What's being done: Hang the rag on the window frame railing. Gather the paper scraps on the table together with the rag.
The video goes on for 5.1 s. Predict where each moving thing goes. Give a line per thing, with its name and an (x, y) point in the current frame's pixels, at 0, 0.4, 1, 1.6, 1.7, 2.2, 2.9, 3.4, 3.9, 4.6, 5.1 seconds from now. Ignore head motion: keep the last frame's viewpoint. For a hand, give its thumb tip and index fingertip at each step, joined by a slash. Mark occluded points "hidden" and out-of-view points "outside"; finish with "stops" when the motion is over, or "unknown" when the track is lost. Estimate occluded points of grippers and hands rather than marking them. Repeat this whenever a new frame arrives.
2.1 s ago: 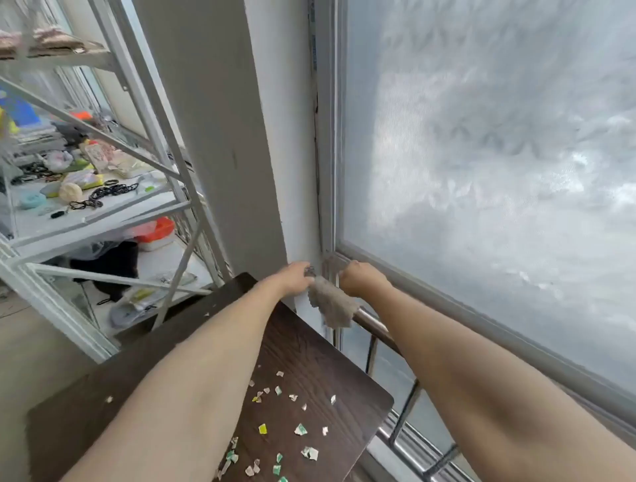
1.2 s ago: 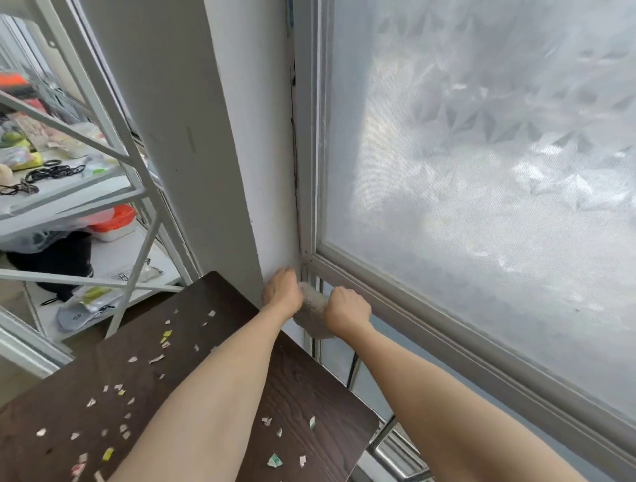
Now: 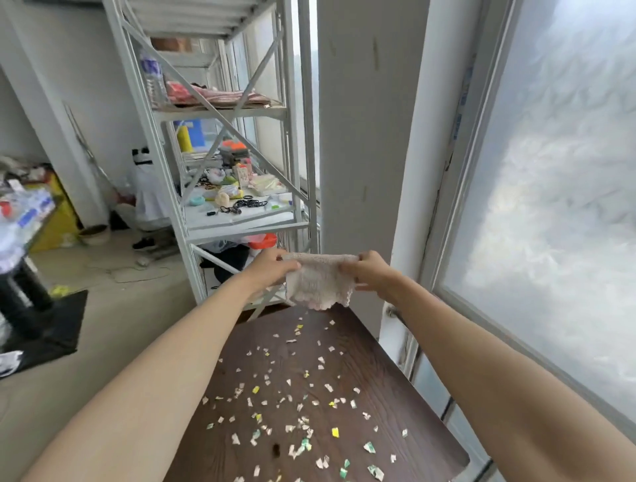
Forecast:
beige rag: (320, 280) (309, 276) (307, 278) (309, 281) (310, 284) (308, 289) (295, 285) (311, 301) (309, 306) (336, 306) (326, 317)
colored paper scraps: (295, 415) (295, 415) (295, 415) (295, 415) (295, 415) (295, 415) (295, 415) (295, 415) (295, 415) (295, 415) (283, 395)
left hand: (307, 264)/(298, 265) (291, 263)/(280, 257) (281, 245)/(280, 256) (283, 259)/(282, 252) (280, 261)/(285, 250) (306, 277)/(296, 262) (286, 287)/(270, 267) (296, 307)/(308, 275) (311, 324)/(307, 285) (245, 338)/(244, 328) (236, 338)/(240, 330)
right hand: (342, 266)/(345, 272) (331, 264)/(328, 271) (317, 253)/(318, 263) (332, 254)/(333, 266) (318, 265)/(326, 274) (304, 256)/(306, 276) (307, 286)/(296, 282) (318, 288)/(313, 297) (305, 302)/(308, 308) (346, 307)/(344, 307) (332, 324)/(332, 321)

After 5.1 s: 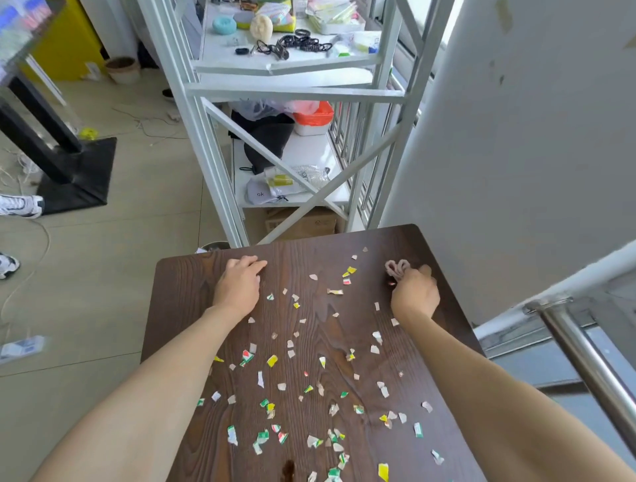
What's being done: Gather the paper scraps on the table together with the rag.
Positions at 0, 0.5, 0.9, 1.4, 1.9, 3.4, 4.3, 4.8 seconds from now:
beige rag: (397, 269) (302, 287) (377, 240) (294, 278) (292, 288) (203, 338) (263, 340) (317, 322)
colored paper scraps: (313, 393) (302, 392) (301, 372) (296, 379) (287, 403) (270, 440) (265, 459) (282, 477)
left hand: (255, 272)/(263, 258) (251, 277)/(262, 254) (247, 273)/(262, 254) (243, 275)/(262, 255) (228, 279)/(244, 262) (156, 332)/(174, 306) (164, 331)/(174, 304) (228, 332)/(239, 308)
right hand: (407, 285)/(406, 278) (322, 295)/(314, 290) (385, 249)/(388, 246) (309, 276)/(297, 273) (302, 287)/(301, 295) (221, 331)/(203, 333) (277, 335)/(268, 335) (332, 327)/(326, 332)

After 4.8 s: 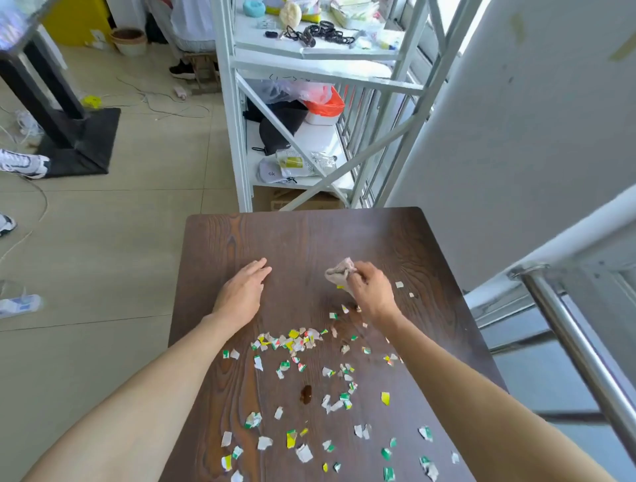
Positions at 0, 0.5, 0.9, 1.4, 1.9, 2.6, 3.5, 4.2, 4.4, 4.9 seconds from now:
beige rag: (340, 272) (413, 275) (343, 309) (420, 307) (370, 330) (413, 348) (421, 371) (483, 396) (492, 423) (371, 414)
colored paper scraps: (313, 383) (330, 377) (322, 381) (326, 384) (318, 382) (311, 384) (315, 390) (329, 406) (335, 400) (317, 371)
left hand: (258, 279)/(267, 260) (301, 281)/(308, 261) (305, 284)/(311, 262) (306, 284)/(310, 262) (305, 284)/(310, 261) (299, 295)/(308, 273) (317, 305)/(329, 295) (370, 328)/(383, 318) (391, 354)/(408, 345) (383, 353)/(407, 345)
right hand: (353, 275)/(346, 282) (424, 289)/(420, 276) (359, 327)/(346, 312) (437, 318)/(422, 306) (378, 349)/(366, 336) (429, 366)/(411, 352) (431, 393)/(416, 371) (500, 411)/(478, 397) (509, 443)/(486, 426) (387, 432)/(367, 414)

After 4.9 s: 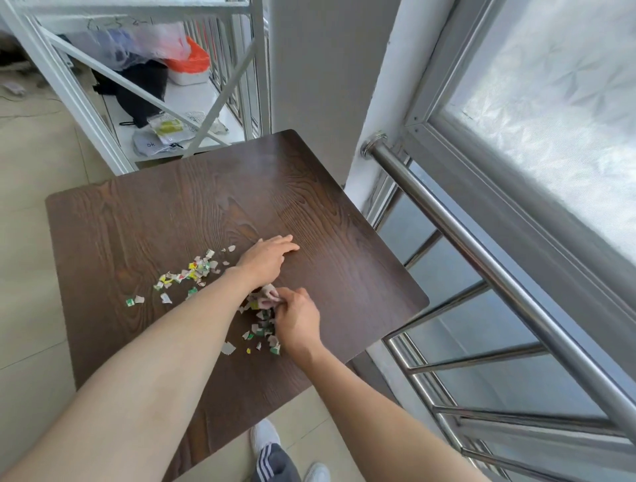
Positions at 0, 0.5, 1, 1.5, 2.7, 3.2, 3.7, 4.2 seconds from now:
beige rag: (269, 296) (284, 317) (275, 279) (255, 268) (203, 298) (240, 264) (176, 275) (214, 237)
colored paper scraps: (209, 278) (210, 286) (217, 308) (201, 303) (176, 308) (163, 303) (163, 297) (166, 295)
left hand: (277, 252)/(297, 240) (275, 253)/(297, 242) (186, 246)/(199, 230) (113, 277)/(121, 258) (104, 301)/(111, 276) stops
right hand: (284, 303)/(268, 298) (294, 320)/(288, 314) (283, 279)/(274, 284) (264, 284)/(258, 275) (213, 304)/(210, 296) (250, 262)/(243, 264) (191, 280)/(177, 281) (226, 246)/(218, 237)

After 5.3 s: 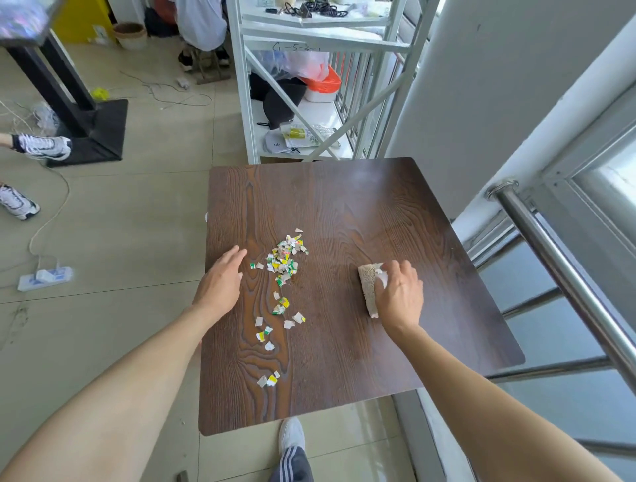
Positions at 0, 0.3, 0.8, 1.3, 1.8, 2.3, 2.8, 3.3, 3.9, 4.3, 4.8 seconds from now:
beige rag: (372, 286) (369, 288) (365, 284) (374, 287) (368, 277) (394, 293) (357, 274) (270, 279) (260, 284) (290, 326) (250, 311)
colored paper scraps: (283, 273) (283, 273) (283, 273) (283, 273) (283, 273) (283, 273) (283, 273) (278, 263) (275, 263) (268, 263) (274, 265)
left hand: (238, 270)/(242, 246) (233, 281)/(238, 256) (237, 281)/(238, 257) (246, 282)/(245, 261) (246, 289)/(247, 267) (239, 290)/(244, 264) (239, 283)/(247, 263) (235, 276)/(244, 265) (230, 265)/(236, 247) (227, 257)/(238, 244) (229, 250)/(240, 238)
right hand: (381, 279)/(385, 271) (386, 279)/(382, 274) (381, 266)/(379, 268) (318, 284)/(315, 289) (360, 291)/(378, 283) (368, 288)/(366, 282) (366, 289)/(368, 277) (287, 296)/(284, 288) (263, 303)/(269, 298) (294, 342)/(299, 334) (256, 314)/(268, 317)

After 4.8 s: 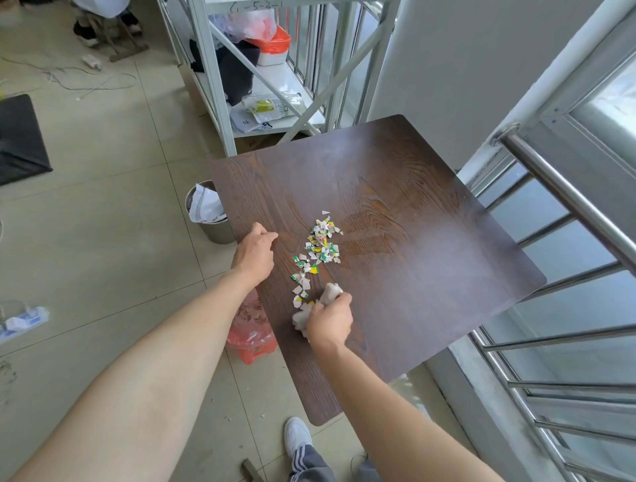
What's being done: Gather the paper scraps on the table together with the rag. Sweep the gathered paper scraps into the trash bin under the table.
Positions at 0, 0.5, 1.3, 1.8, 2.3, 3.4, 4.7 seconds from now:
beige rag: (320, 303) (330, 260) (335, 215) (329, 208) (274, 225) (259, 236) (259, 227)
colored paper scraps: (317, 252) (308, 248) (296, 245) (293, 247) (286, 258) (277, 261) (254, 249)
left hand: (269, 249)/(273, 233) (267, 254)/(271, 237) (307, 301)/(304, 287) (307, 301)/(304, 286) (309, 302)/(307, 286) (310, 319)/(306, 296) (309, 307)/(299, 286)
right hand: (324, 305)/(332, 304) (339, 260)/(343, 259) (341, 218)/(338, 222) (338, 217)/(331, 214) (291, 224)/(268, 221) (279, 231)/(257, 230) (274, 241)/(264, 230)

